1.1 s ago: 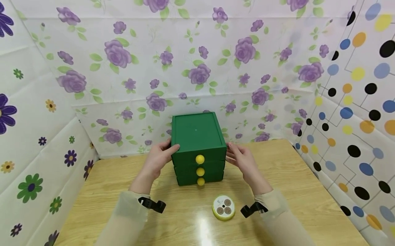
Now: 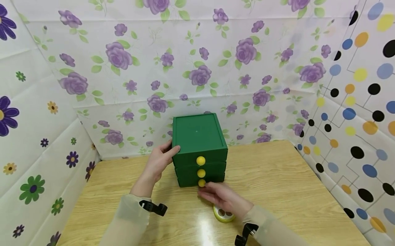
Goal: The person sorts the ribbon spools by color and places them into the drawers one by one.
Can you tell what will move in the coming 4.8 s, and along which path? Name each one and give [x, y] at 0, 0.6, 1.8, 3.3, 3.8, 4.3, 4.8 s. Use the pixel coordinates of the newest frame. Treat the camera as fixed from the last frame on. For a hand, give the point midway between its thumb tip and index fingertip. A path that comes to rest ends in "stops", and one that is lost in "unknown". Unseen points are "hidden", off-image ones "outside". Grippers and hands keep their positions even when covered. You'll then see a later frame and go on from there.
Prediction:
green drawer with yellow knob: [201, 181] [202, 181] [202, 190] [203, 198] stops
yellow ribbon spool: [223, 212] [223, 212] [223, 212] [223, 212] [223, 212] [223, 212] [221, 222]
right hand: [202, 185] [200, 181] [200, 198] [206, 221] [214, 224] [214, 237] [214, 236]

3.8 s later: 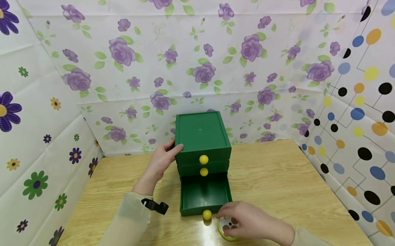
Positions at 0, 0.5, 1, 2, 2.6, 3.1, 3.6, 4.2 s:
yellow ribbon spool: [230, 228] [230, 228] [228, 228] [230, 232] [227, 221] [217, 210] [212, 198] [210, 191]
right hand: [217, 223] [216, 236] [216, 235] [219, 234] [217, 222] [208, 209] [203, 195] [201, 188]

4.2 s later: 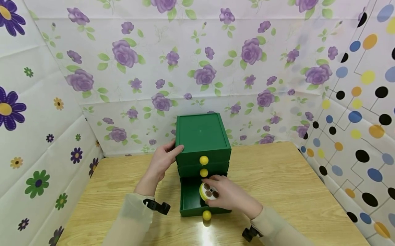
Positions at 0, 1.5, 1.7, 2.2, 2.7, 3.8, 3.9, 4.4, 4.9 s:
green drawer with yellow knob: [204, 199] [204, 199] [204, 199] [204, 199] [204, 199] [206, 199] [206, 198] [206, 193] [205, 186]
right hand: [201, 189] [197, 191] [197, 191] [199, 193] [203, 213] [204, 215] [204, 215] [203, 206] [203, 194]

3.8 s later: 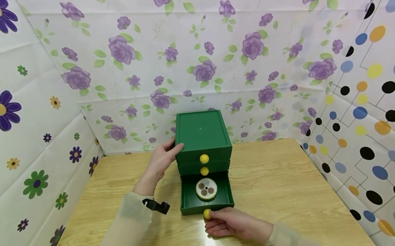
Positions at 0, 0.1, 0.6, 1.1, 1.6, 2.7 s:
green drawer with yellow knob: [207, 197] [207, 197] [206, 192] [206, 185] [205, 181] [204, 180]
right hand: [205, 214] [205, 214] [204, 205] [204, 192] [203, 185] [203, 181]

